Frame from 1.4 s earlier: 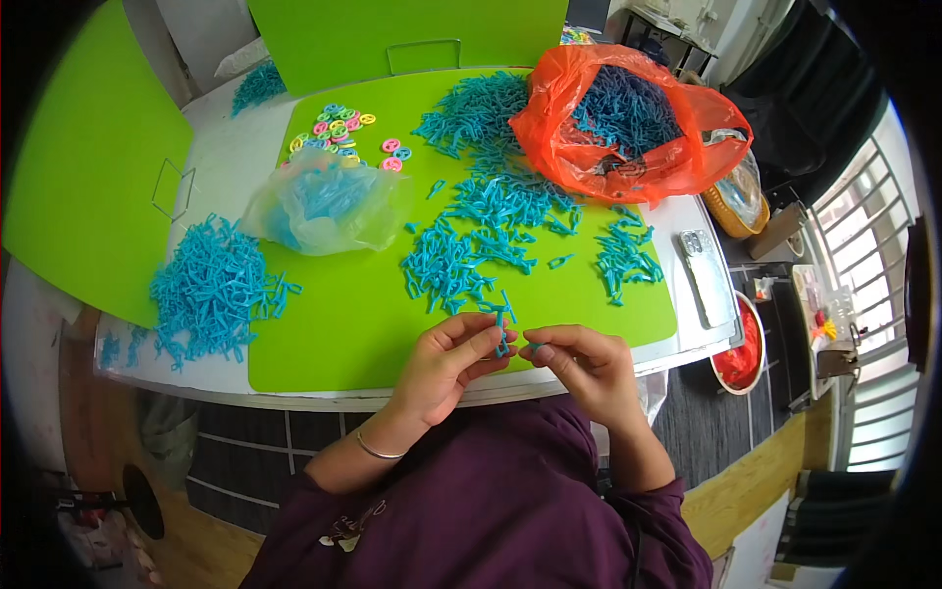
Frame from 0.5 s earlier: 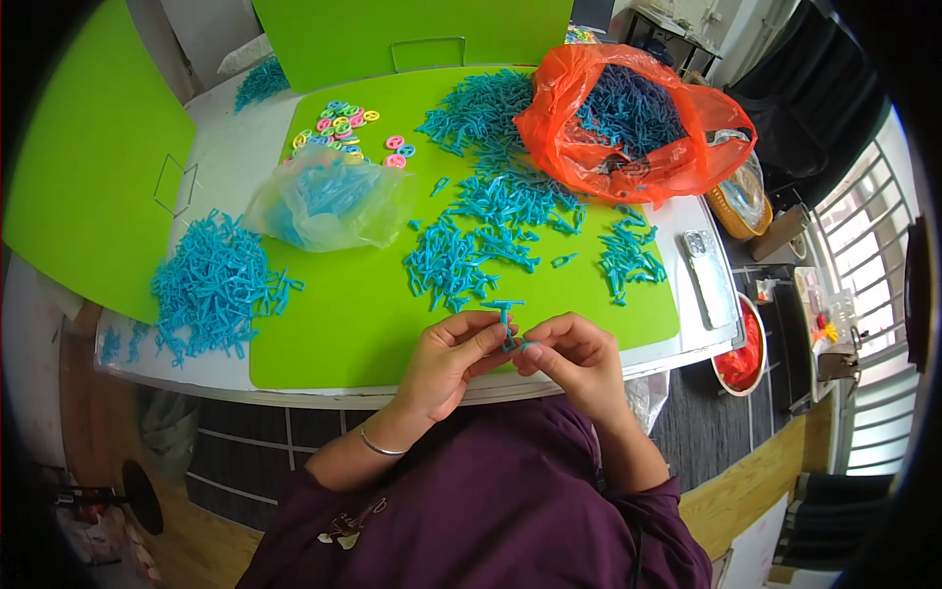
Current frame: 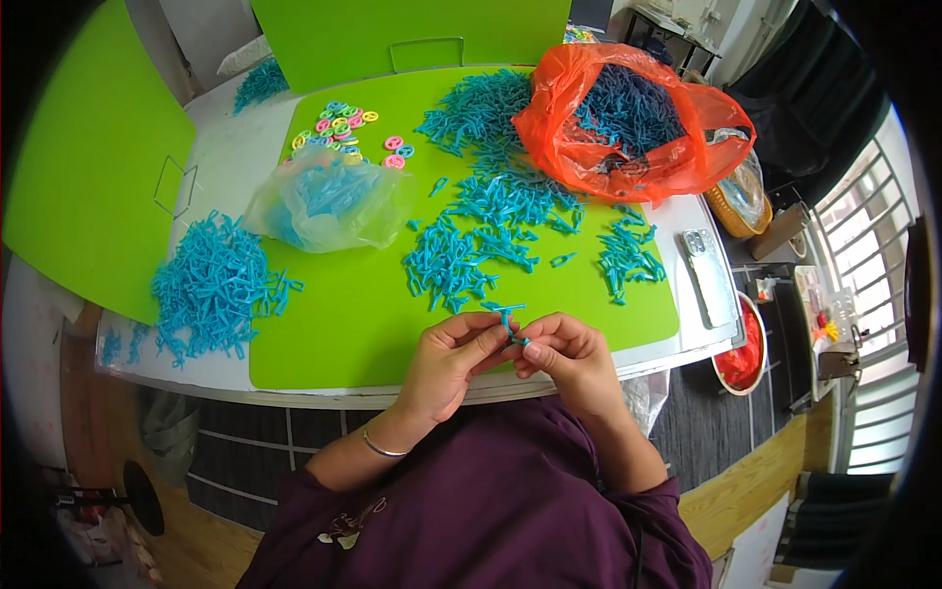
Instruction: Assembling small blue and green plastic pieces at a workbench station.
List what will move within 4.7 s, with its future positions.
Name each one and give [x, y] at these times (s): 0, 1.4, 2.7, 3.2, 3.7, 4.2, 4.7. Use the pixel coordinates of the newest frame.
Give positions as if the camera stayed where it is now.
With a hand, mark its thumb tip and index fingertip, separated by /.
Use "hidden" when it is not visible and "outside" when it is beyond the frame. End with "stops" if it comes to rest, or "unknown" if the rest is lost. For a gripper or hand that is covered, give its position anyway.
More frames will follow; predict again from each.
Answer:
blue plastic toy frame assembly: [508, 322] [502, 341] [393, 303] [408, 311] [296, 294] [299, 293] hidden
small blue plastic peg: [524, 342] [511, 358] hidden hidden hidden hidden hidden
left hand: [492, 332]/[500, 319] [494, 351]/[495, 349] [399, 312]/[414, 303] [407, 314]/[427, 320] [301, 302]/[288, 286] [302, 307]/[277, 275] [483, 341]/[481, 301]
right hand: [530, 348]/[521, 337] [512, 371]/[511, 365] [565, 273]/[565, 261] [558, 281]/[557, 258] [571, 247]/[566, 220] [596, 253]/[597, 239] [572, 288]/[566, 274]

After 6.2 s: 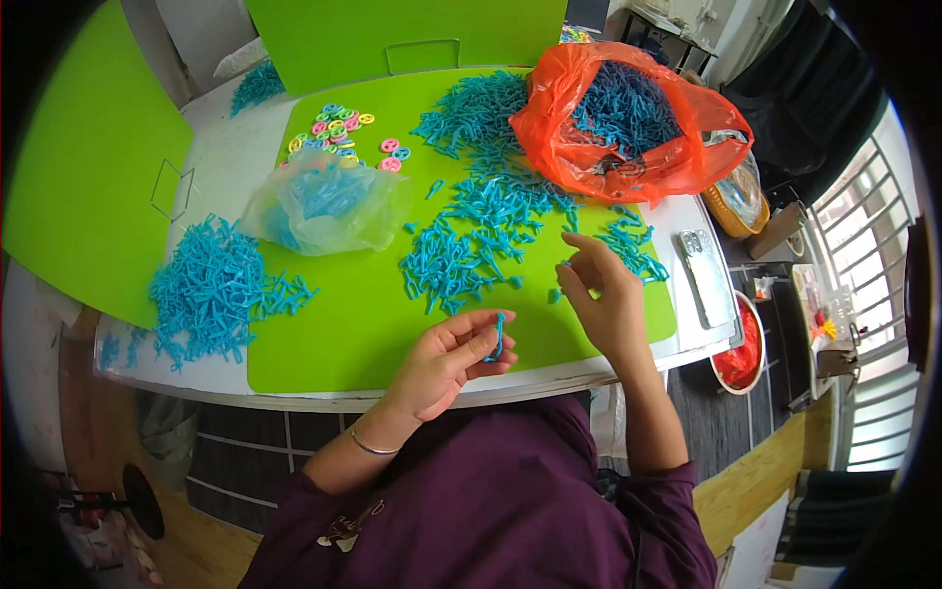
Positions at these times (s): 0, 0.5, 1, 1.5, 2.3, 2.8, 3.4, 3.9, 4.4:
blue plastic toy frame assembly: [499, 337] [505, 344] [512, 343] [487, 333] [468, 343] [477, 350] [482, 345] stops
blue plastic T-shaped piece: hidden hidden hidden hidden hidden hidden [555, 285] [552, 321] [551, 324]
left hand: [490, 337]/[503, 325] [492, 340]/[503, 318] [498, 355]/[509, 341] [464, 329]/[475, 318] [491, 350]/[492, 333] [502, 358]/[503, 340] [504, 354]/[506, 334] stops
right hand: [568, 270]/[568, 254] [541, 337]/[546, 328] [534, 349]/[541, 335] [517, 332]/[513, 322] [557, 231]/[548, 218] [538, 239]/[531, 223] [561, 273]/[550, 245] [558, 323]/[538, 291] [557, 329]/[539, 316]

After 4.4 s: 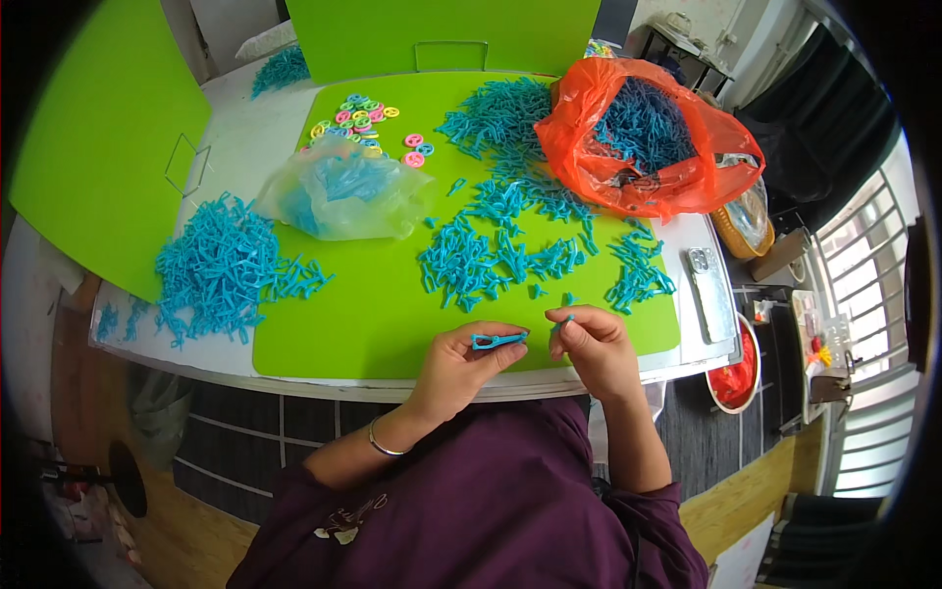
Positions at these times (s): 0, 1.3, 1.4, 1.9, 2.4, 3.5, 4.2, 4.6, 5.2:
blue plastic toy frame assembly: [499, 340] [507, 373] [508, 376] [525, 382] [508, 344] [521, 318] [515, 331] stops
blue plastic T-shaped piece: [564, 325] [530, 356] [529, 353] [528, 360] [517, 315] [520, 303] [528, 336] stops
small blue plastic peg: [568, 299] [568, 299] [568, 299] [568, 299] hidden [531, 331] [520, 351] hidden hidden
left hand: [518, 351]/[522, 333] [514, 366]/[504, 347] [508, 363]/[497, 344] [510, 370]/[498, 358] [498, 335]/[504, 326] [503, 327]/[515, 311] [503, 341]/[505, 335] [503, 346]/[505, 342] [501, 347]/[500, 336]
right hand: [569, 331]/[552, 317] [535, 362]/[532, 357] [533, 362]/[530, 357] [532, 362]/[531, 359] [537, 319]/[532, 313] [539, 334]/[533, 325] [528, 355]/[526, 350] [529, 355]/[526, 354] [518, 356]/[518, 351]

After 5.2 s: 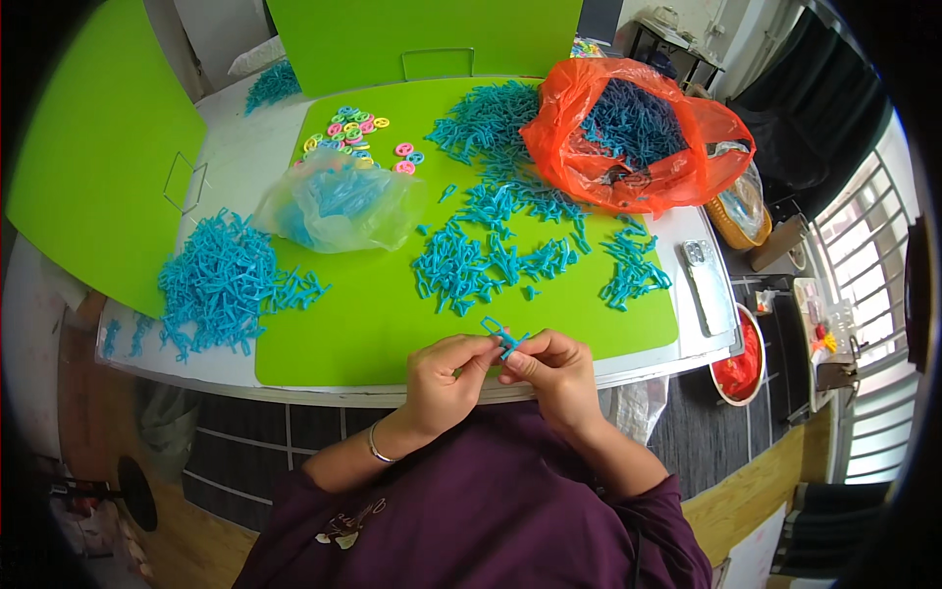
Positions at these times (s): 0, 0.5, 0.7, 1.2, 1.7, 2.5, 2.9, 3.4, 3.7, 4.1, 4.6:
blue plastic toy frame assembly: [503, 336] [402, 307] [279, 274] hidden hidden hidden hidden hidden hidden hidden hidden
blue plastic toy frame assembly: hidden hidden hidden [540, 305] [489, 338] [504, 342] [519, 345] [482, 320] [465, 322] [482, 332] [490, 346]
slim blue plastic fork piece: hidden hidden hidden hidden [609, 251] [522, 332] [531, 348] hidden hidden hidden hidden
blue plastic T-shaped piece: hidden hidden hidden hidden hidden [570, 261] [570, 261] [566, 277] [565, 284] [561, 297] [561, 342]
left hand: [494, 350]/[493, 339] [410, 320]/[406, 294] [285, 289]/[279, 260] [480, 342]/[484, 315] [476, 319]/[498, 306] [494, 333]/[509, 321] [507, 353]/[513, 349] [471, 319]/[477, 312] [480, 328]/[484, 312] [504, 344]/[506, 331] [510, 352]/[513, 337]
right hand: [512, 357]/[511, 353] [559, 293]/[555, 277] [576, 243]/[579, 236] [560, 301]/[566, 301] [599, 250]/[608, 240] [545, 345]/[547, 337] [537, 358]/[537, 347] [584, 273]/[568, 251] [583, 271]/[581, 260] [564, 308]/[562, 298] [559, 343]/[551, 321]

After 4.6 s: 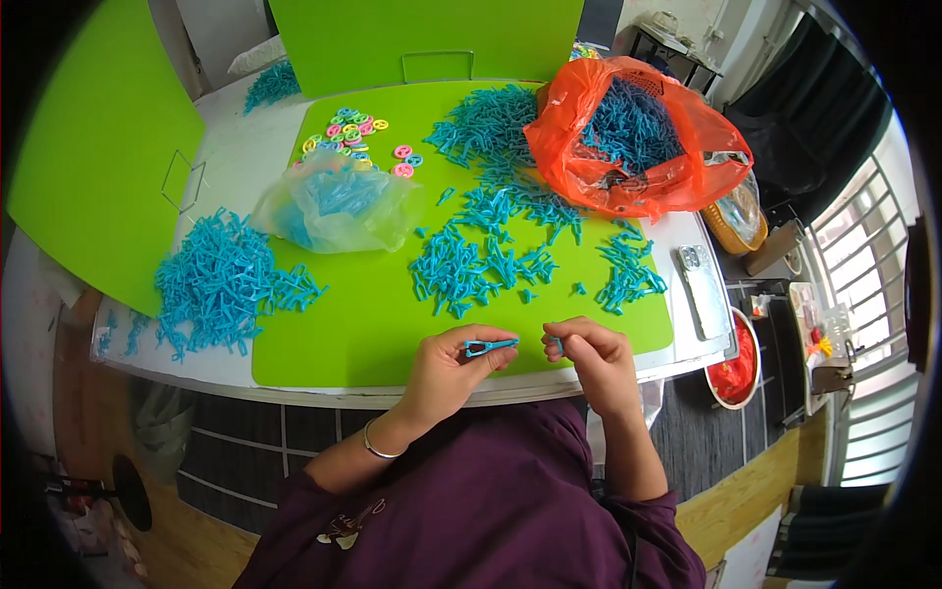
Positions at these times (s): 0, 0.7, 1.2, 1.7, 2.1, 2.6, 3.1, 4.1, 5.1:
blue plastic toy frame assembly: [489, 348] [503, 351] [509, 365] [503, 358] [502, 341] [489, 332] [469, 317] [500, 325] [497, 331]
blue plastic T-shaped piece: [559, 345] [533, 342] [524, 347] hidden hidden hidden hidden hidden hidden
small blue plastic peg: [578, 289] [578, 289] [578, 289] [578, 289] [578, 289] [569, 299] [559, 309] [516, 340] hidden
left hand: [508, 354]/[511, 339] [506, 362]/[512, 349] [504, 358]/[506, 348] [493, 359]/[491, 356] [494, 345]/[497, 335] [480, 340]/[502, 343] [469, 317]/[491, 312] [490, 328]/[502, 317] [496, 346]/[496, 335]
right hand: [557, 345]/[550, 324] [543, 337]/[528, 338] [534, 354]/[527, 349] [522, 362]/[519, 359] [526, 352]/[523, 349] [558, 302]/[560, 282] [565, 311]/[560, 305] [517, 348]/[518, 336] [506, 355]/[508, 344]

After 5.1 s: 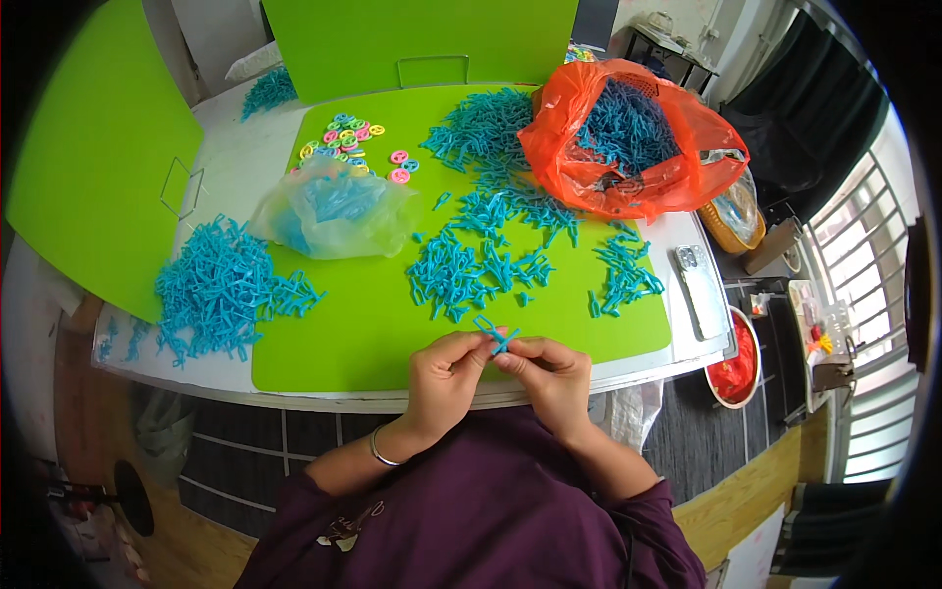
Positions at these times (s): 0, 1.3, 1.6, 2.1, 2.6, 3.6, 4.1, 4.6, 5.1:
left hand: [494, 350]/[493, 338] [500, 317]/[517, 295] [519, 280]/[522, 269] [539, 245]/[536, 239] [581, 368]/[661, 361] [444, 465]/[453, 470] [556, 344]/[564, 311] [534, 341]/[546, 304] [500, 334]/[509, 290]
right hand: [504, 358]/[506, 347] [580, 295]/[572, 269] [566, 272]/[558, 255] [598, 252]/[597, 237] [572, 268]/[571, 256] [624, 278]/[592, 252] [571, 207]/[568, 196] [536, 217]/[528, 193] [585, 259]/[580, 223]

